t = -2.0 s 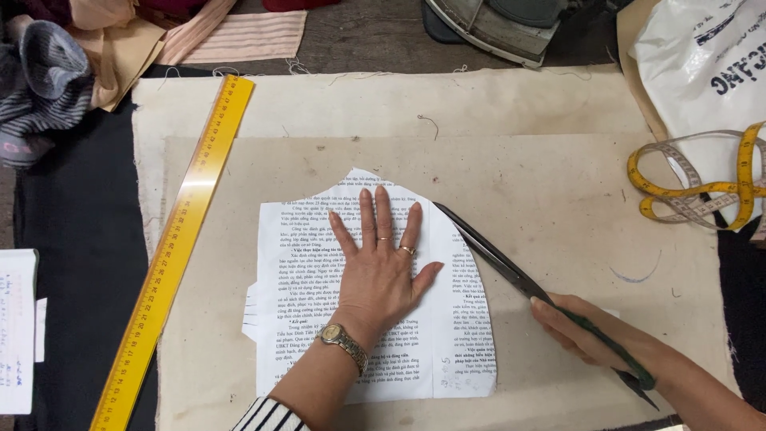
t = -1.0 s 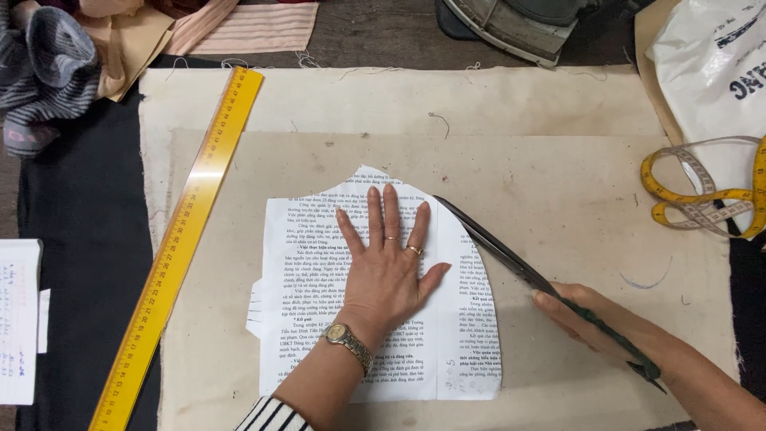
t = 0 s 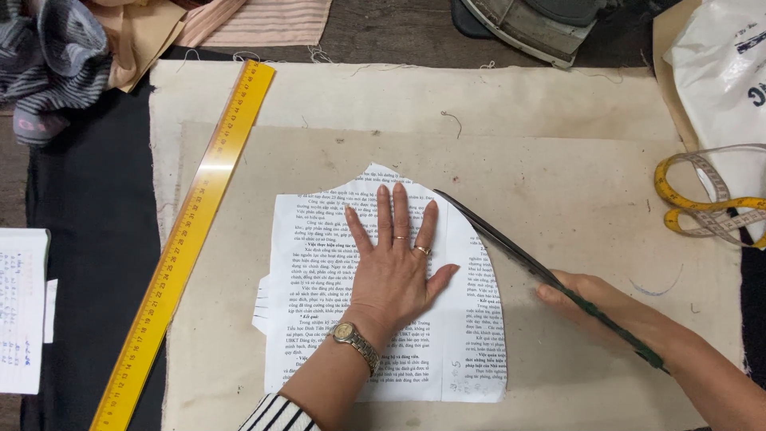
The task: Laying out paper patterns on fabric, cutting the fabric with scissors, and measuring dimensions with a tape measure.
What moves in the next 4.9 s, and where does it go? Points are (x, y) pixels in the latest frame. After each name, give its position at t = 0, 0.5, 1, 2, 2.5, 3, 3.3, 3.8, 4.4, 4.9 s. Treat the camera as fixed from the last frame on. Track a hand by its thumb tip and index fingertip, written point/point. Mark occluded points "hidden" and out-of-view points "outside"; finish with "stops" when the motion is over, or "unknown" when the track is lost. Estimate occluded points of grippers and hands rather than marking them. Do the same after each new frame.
large black scissors with green handles: (553, 281) (553, 276) (551, 271) (596, 209) (600, 215) stops
left hand: (458, 267)/(434, 201) (458, 267)/(431, 202) (459, 267)/(423, 198) (460, 267)/(428, 201) (463, 269)/(430, 202) (462, 269)/(430, 202) (435, 261)/(431, 204) (450, 264)/(428, 205) stops
right hand: (536, 290)/(554, 311) (536, 287)/(563, 302) (535, 285)/(564, 296) (612, 238)/(611, 196) (464, 185)/(469, 185) (548, 101)/(550, 67) (432, 248)/(437, 203) (473, 396)/(513, 357) (535, 387)/(519, 360) (492, 381)/(503, 386)

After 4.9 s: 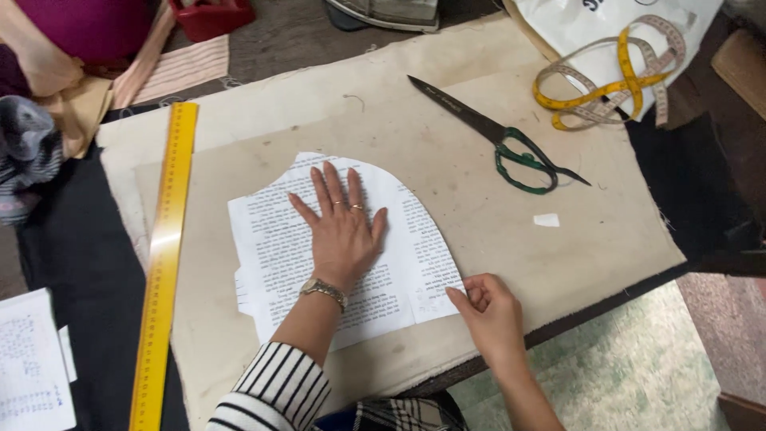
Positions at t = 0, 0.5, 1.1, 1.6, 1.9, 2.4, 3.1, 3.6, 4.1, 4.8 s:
tapered printed paper pattern with curved edges: (242, 291) (242, 291) (242, 291) (242, 291) (244, 293) (244, 295) (250, 291) (247, 296) (439, 257) (431, 249)
left hand: (385, 210)/(351, 169) (385, 210)/(350, 170) (384, 210)/(351, 170) (378, 211)/(346, 171) (368, 269)/(338, 220) (363, 309)/(323, 257) (273, 345)/(271, 354) (254, 342)/(252, 367) (257, 341)/(252, 369) (260, 340)/(252, 368)
right hand: (451, 292)/(463, 294) (447, 297)/(455, 302) (448, 257)/(441, 242) (385, 252)/(384, 213) (382, 252)/(384, 211) (387, 248)/(390, 212) (389, 247)/(395, 211) (383, 256)/(393, 219) (478, 215)/(468, 210) (436, 242)/(442, 238)

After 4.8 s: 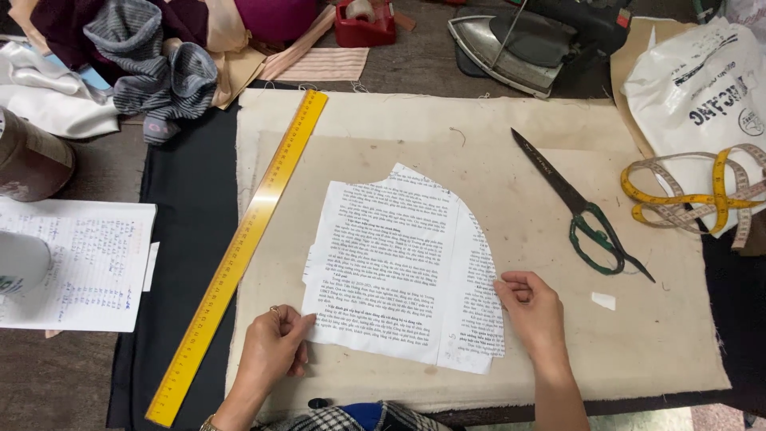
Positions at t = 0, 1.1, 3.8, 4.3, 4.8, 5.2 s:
wide printed paper pattern with straight base: (401, 269) (399, 266) (311, 214) (311, 215) (289, 209) (289, 209)
tapered printed paper pattern with curved edges: (488, 287) hidden (325, 204) (330, 208) (351, 221) (366, 224)
left hand: (313, 315)/(300, 337) (310, 309)/(301, 330) (213, 295)/(200, 288) (224, 297)/(220, 294) (269, 304)/(262, 301) (296, 309)/(291, 314)
right hand: (496, 283)/(501, 281) (470, 287)/(496, 274) unknown

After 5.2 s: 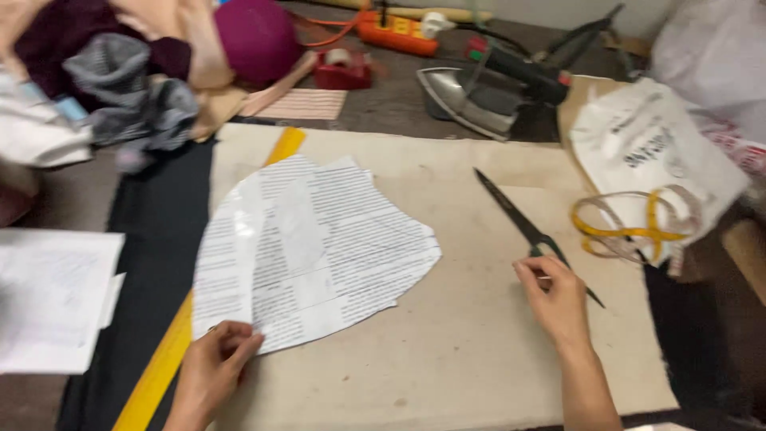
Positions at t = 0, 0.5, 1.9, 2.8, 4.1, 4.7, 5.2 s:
yellow and white tape measure: (637, 227) (637, 227) (637, 224) (521, 238) (436, 284) (423, 285) (418, 284)
tapered printed paper pattern with curved edges: (335, 251) (364, 230) (378, 278) (388, 266) stops
left hand: (261, 336)/(255, 342) (292, 298)/(287, 295) (281, 326)/(281, 327) (374, 346)/(378, 345) (294, 348)/(298, 343) (286, 345)/(295, 338) (285, 346)/(293, 339)
right hand: (527, 267)/(525, 267) (649, 260)/(644, 260) (594, 251)/(601, 247) (505, 308)/(506, 305) (316, 342)/(312, 341) (309, 342)/(308, 341) (308, 343)/(308, 342)

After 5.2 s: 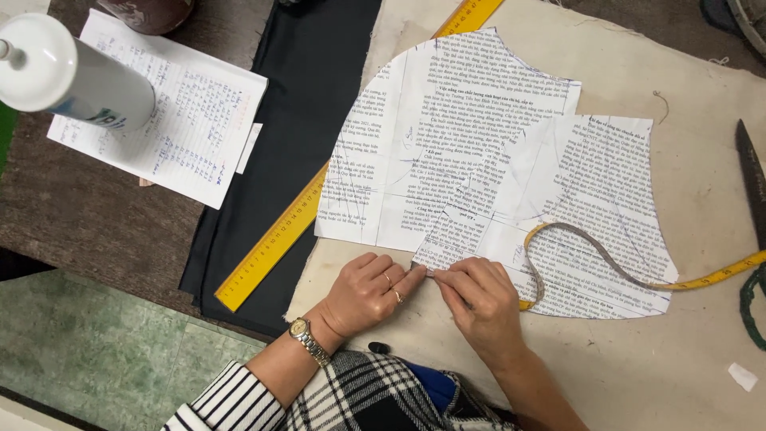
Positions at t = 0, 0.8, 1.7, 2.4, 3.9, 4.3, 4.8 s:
yellow and white tape measure: (634, 281) (648, 283) (672, 291) (714, 299) outside outside outside
left hand: (412, 272)/(423, 268) (409, 265)/(421, 263) (414, 265)/(423, 266) (464, 286)/(462, 285) (462, 288)/(468, 288) (492, 301)/(494, 298) (506, 302)/(504, 303)
right hand: (436, 277)/(438, 277) (466, 291)/(468, 287) (478, 293)/(477, 294) (478, 296)/(478, 297) (522, 311)/(522, 311) (523, 311)/(523, 311) (550, 325)/(549, 321)

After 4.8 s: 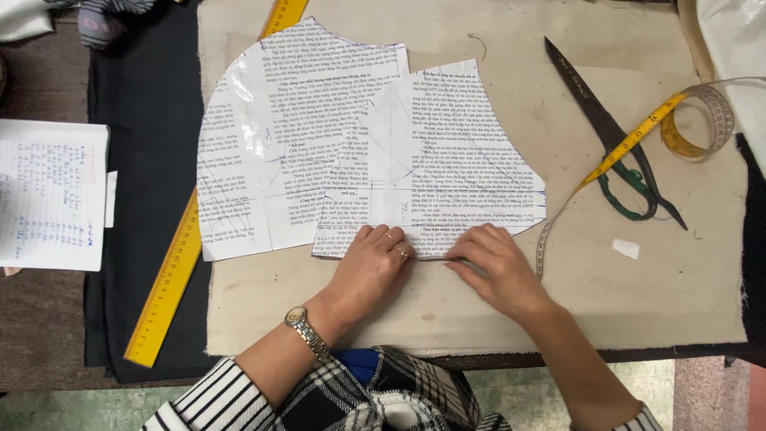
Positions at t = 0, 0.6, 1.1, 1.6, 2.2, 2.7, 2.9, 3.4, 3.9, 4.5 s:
yellow and white tape measure: (610, 162) (632, 157) (636, 167) (640, 173) (641, 176) (642, 174) (642, 174) (646, 173) stops
left hand: (409, 258)/(408, 259) (409, 260)/(412, 259) (413, 262)/(415, 260) (415, 264)/(418, 261) (413, 264)/(418, 258) (414, 264)/(418, 258) (418, 258)/(421, 256) (442, 257)/(442, 260) stops
right hand: (450, 263)/(447, 260) (476, 252)/(474, 251) (466, 258)/(466, 255) (473, 258)/(471, 255) (455, 262)/(453, 259) (457, 261)/(456, 259) (455, 260)/(455, 259) (465, 266)/(461, 259) (496, 251)/(496, 248) (490, 252)/(491, 249)

